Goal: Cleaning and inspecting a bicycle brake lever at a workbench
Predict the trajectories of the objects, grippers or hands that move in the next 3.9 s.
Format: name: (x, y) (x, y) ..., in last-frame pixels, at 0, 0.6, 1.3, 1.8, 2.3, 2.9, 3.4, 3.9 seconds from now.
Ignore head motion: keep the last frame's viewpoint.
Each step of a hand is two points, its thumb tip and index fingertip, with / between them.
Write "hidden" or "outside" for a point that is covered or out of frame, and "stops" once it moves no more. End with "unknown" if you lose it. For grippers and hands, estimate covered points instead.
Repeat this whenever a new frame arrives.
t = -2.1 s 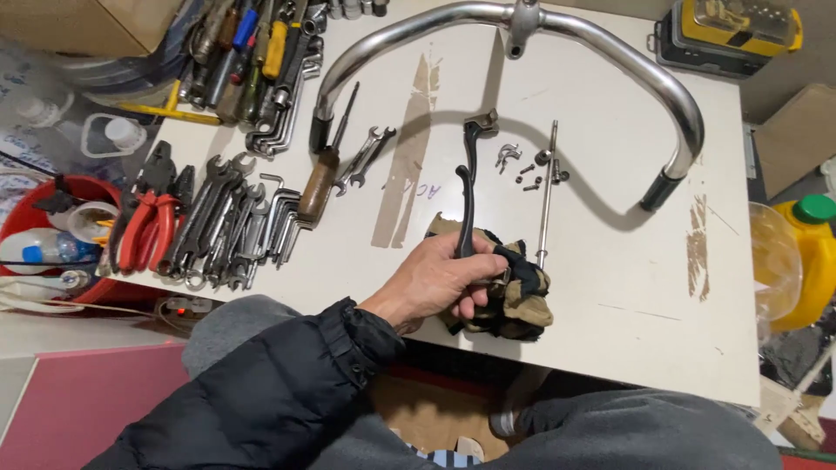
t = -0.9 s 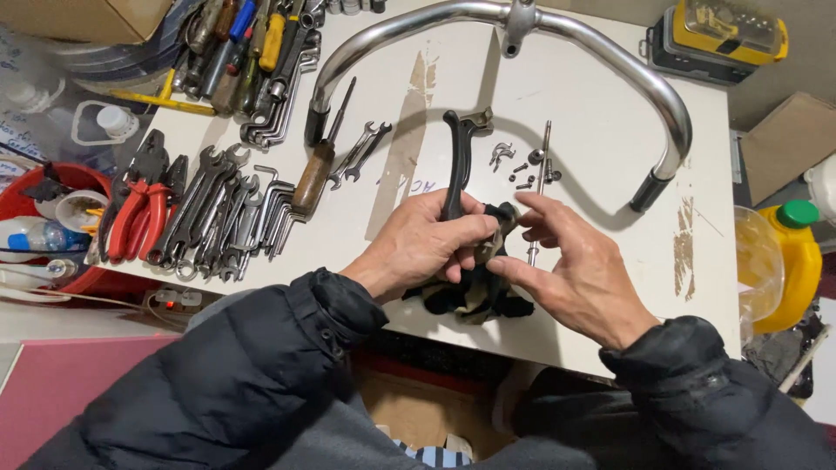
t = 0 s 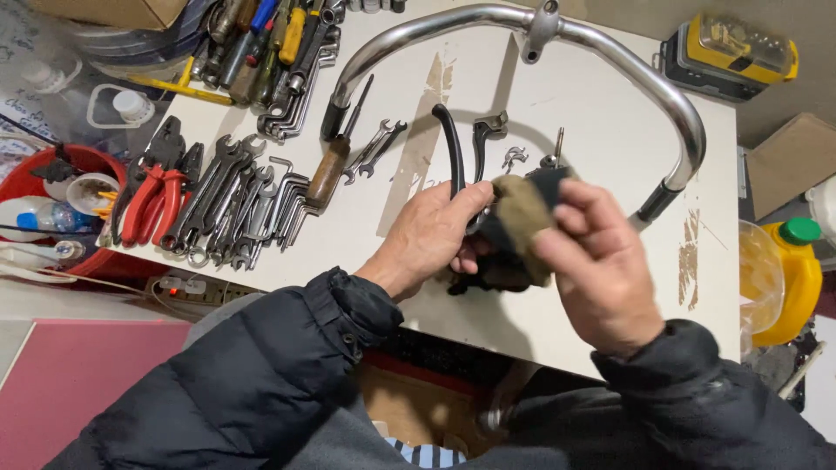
black brake lever with metal clamp: (457, 180) (478, 206) (467, 200) (472, 198) (485, 204) (475, 202) (468, 194) (475, 202)
camouflage cloth rag: (515, 228) (524, 289) (507, 257) (525, 262) (534, 268) (525, 252) (526, 239) (528, 244)
left hand: (491, 185)/(491, 214) (499, 208)/(503, 252) (491, 206)/(494, 235) (504, 205)/(503, 232) (519, 220)/(513, 244) (506, 217)/(505, 236) (500, 207)/(497, 229) (505, 218)/(502, 240)
right hand: (540, 235)/(552, 185) (504, 242)/(507, 224) (505, 244)/(505, 228) (533, 220)/(534, 204) (537, 231)/(534, 216) (513, 241)/(511, 229) (532, 222)/(529, 207) (533, 217)/(532, 204)

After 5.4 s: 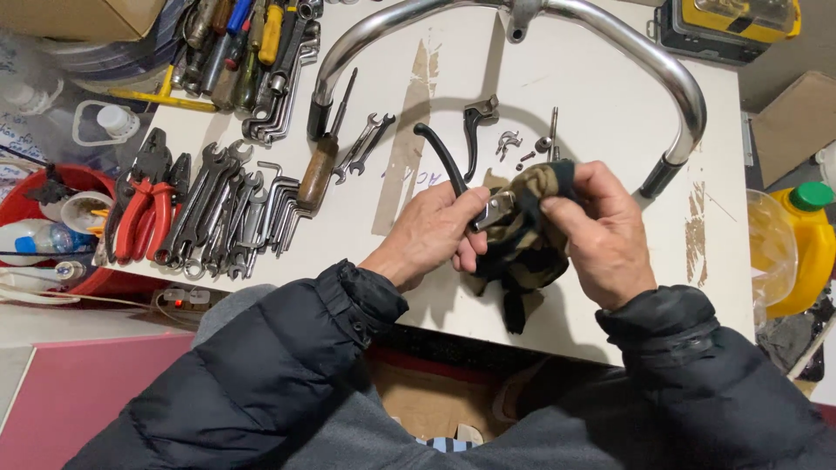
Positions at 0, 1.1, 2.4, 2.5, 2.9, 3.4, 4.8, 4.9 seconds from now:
black brake lever with metal clamp: (460, 185) (469, 199) (476, 193) (472, 188) (484, 198) (481, 197) (491, 237) (489, 240)
camouflage cloth rag: (525, 238) (511, 258) (524, 239) (524, 237) (520, 247) (514, 254) (529, 273) (528, 276)
left hand: (487, 188)/(485, 217) (499, 212)/(492, 232) (503, 204)/(501, 223) (498, 199)/(498, 218) (509, 212)/(503, 237) (506, 211)/(497, 235) (530, 261)/(512, 199) (527, 268)/(510, 200)
right hand: (543, 201)/(542, 183) (534, 220)/(532, 211) (542, 209)/(539, 189) (541, 209)/(541, 187) (535, 216)/(530, 204) (527, 228)/(520, 216) (535, 225)/(531, 210) (532, 228)/(529, 213)

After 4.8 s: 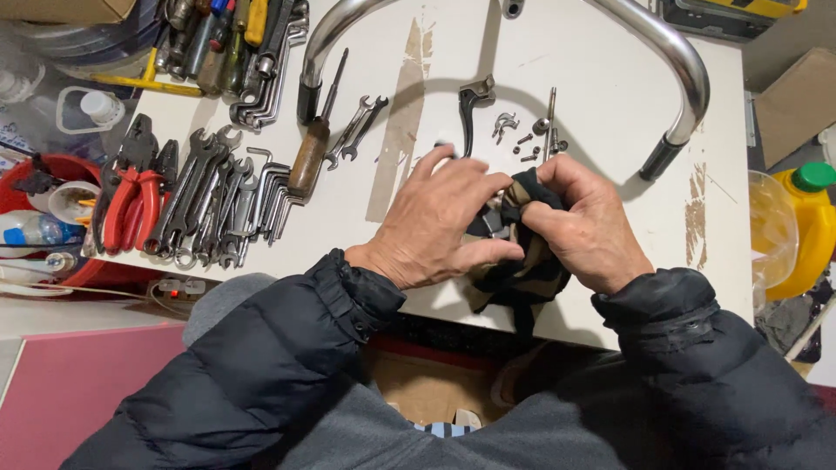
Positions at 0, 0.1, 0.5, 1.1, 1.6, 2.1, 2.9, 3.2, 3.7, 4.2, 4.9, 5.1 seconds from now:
black brake lever with metal clamp: (486, 222) (484, 225) (482, 234) (478, 248) (467, 238) (472, 245) (468, 215) (480, 244) (456, 241) (457, 240) (457, 235) (460, 230)
camouflage cloth rag: (525, 258) (525, 261) (521, 238) (517, 219) (510, 219) (519, 225) (524, 212) (502, 221) (486, 241) (478, 240) (477, 250) (478, 251)
left hand: (526, 246)/(507, 182) (523, 254)/(506, 184) (504, 198)/(487, 190) (495, 172)/(502, 203) (480, 151)/(489, 191) (493, 160)/(498, 202) (464, 153)/(470, 166) (482, 162)/(487, 169) (475, 168)/(484, 185) (473, 171)/(491, 178) (477, 176)/(495, 181) (473, 169)/(493, 172)
right hand: (532, 209)/(527, 193) (528, 213)/(525, 197) (544, 178)/(552, 158) (524, 212)/(516, 198) (508, 203)/(504, 188) (525, 191)/(522, 173) (547, 172)/(555, 148) (491, 214)/(494, 192) (486, 204)/(486, 192) (482, 200)/(480, 192) (495, 199)/(489, 186) (489, 199)/(484, 189)

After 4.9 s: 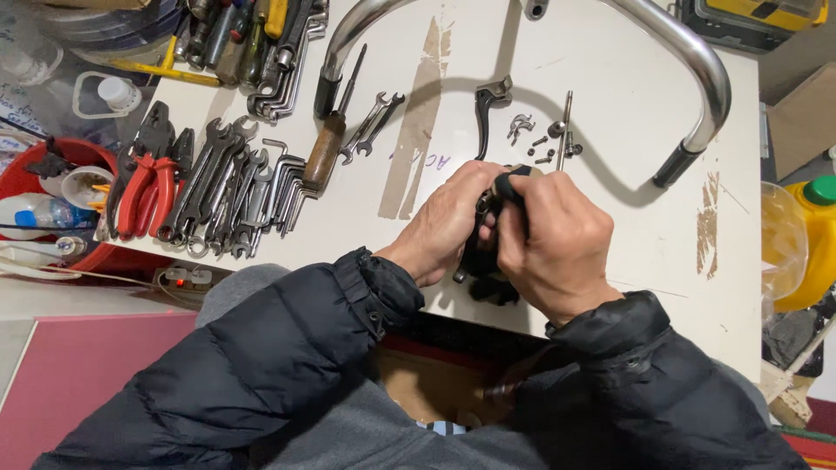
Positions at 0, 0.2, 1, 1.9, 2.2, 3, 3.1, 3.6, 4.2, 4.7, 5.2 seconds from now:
black brake lever with metal clamp: (473, 232) (476, 228) (504, 203) (511, 212) (508, 205) (509, 204) (500, 201) (503, 205) (505, 191) (515, 191) (517, 199)
camouflage cloth rag: (494, 248) (496, 249) (532, 230) (518, 240) (516, 245) (509, 250) (496, 244) (500, 248) (518, 238) (527, 241) (526, 242)
left hand: (497, 174)/(514, 181) (492, 167)/(511, 172) (502, 162)/(509, 160) (513, 191)/(514, 180) (509, 189)/(510, 177) (514, 191)/(516, 179) (501, 188)/(505, 179) (495, 193)/(503, 184) (507, 198)/(511, 165) (509, 216)/(522, 176) (513, 222)/(527, 176)
right hand: (514, 198)/(509, 185) (509, 198)/(504, 187) (547, 185)/(540, 162) (537, 186)/(537, 179) (536, 191)/(538, 184) (538, 190)/(541, 185) (523, 197)/(524, 191) (522, 200)/(526, 193) (536, 185)/(539, 174) (540, 188)/(552, 170) (537, 190)/(551, 175)

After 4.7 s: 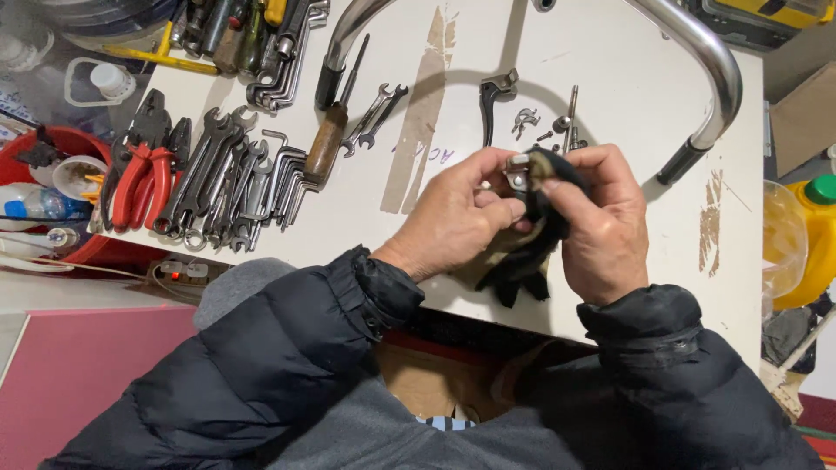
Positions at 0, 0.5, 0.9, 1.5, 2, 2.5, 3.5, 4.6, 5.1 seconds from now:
black brake lever with metal clamp: (519, 187) (520, 194) (489, 198) (487, 201) (487, 202) (489, 204) (514, 196) (511, 217) (510, 217)
camouflage cloth rag: (530, 238) (529, 238) (509, 233) (509, 232) (508, 232) (514, 237) (520, 243) (529, 235) (525, 237)
left hand: (512, 211)/(525, 171) (516, 218)/(531, 171) (512, 214)/(527, 165) (515, 216)/(533, 165) (509, 219)/(523, 166) (507, 220)/(526, 171) (516, 205)/(530, 154) (513, 226)/(533, 202) (510, 230)/(527, 210)
right hand: (545, 184)/(557, 165) (541, 186)/(556, 170) (527, 197)/(514, 182) (524, 197)/(513, 186) (519, 197)/(507, 188) (524, 208)/(514, 196) (525, 198)/(535, 176) (519, 192)/(528, 176) (527, 194)/(531, 174)

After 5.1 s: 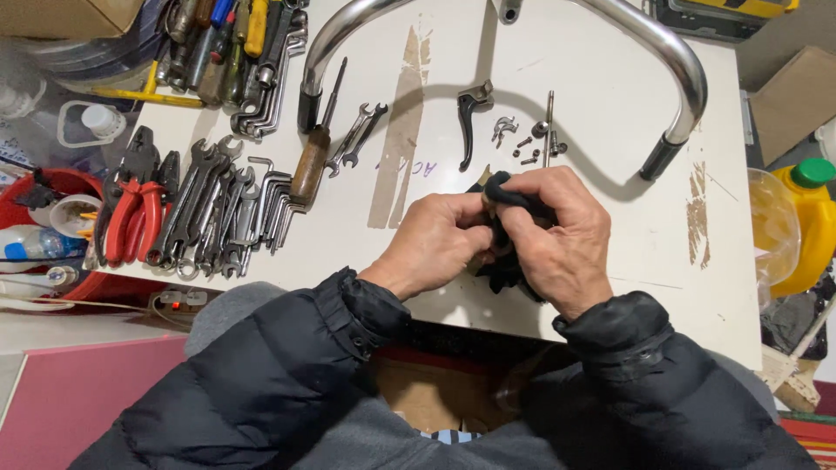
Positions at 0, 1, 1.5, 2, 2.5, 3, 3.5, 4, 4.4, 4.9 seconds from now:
black brake lever with metal clamp: (492, 225) (497, 209) (493, 208) (495, 221) (499, 215) (489, 215) (490, 213) (486, 207) (508, 212) (511, 216)
camouflage cloth rag: (504, 243) (523, 243) (520, 242) (520, 247) (517, 248) (510, 249) (510, 250) (502, 241) (526, 247) (517, 211)
left hand: (493, 237)/(508, 216) (496, 229)/(504, 207) (497, 224)/(498, 204) (499, 232)/(495, 215) (501, 227)/(490, 216) (498, 229)/(491, 220) (490, 230)/(488, 218) (493, 224)/(490, 202) (517, 246)/(493, 201) (527, 243)/(510, 205)
right hand: (503, 201)/(504, 182) (521, 196)/(528, 172) (520, 197)/(521, 173) (512, 209)/(513, 188) (516, 206)/(513, 186) (508, 210)/(505, 189) (505, 207)/(500, 184) (498, 197)/(498, 176) (527, 176)/(531, 156) (532, 189)/(533, 168)

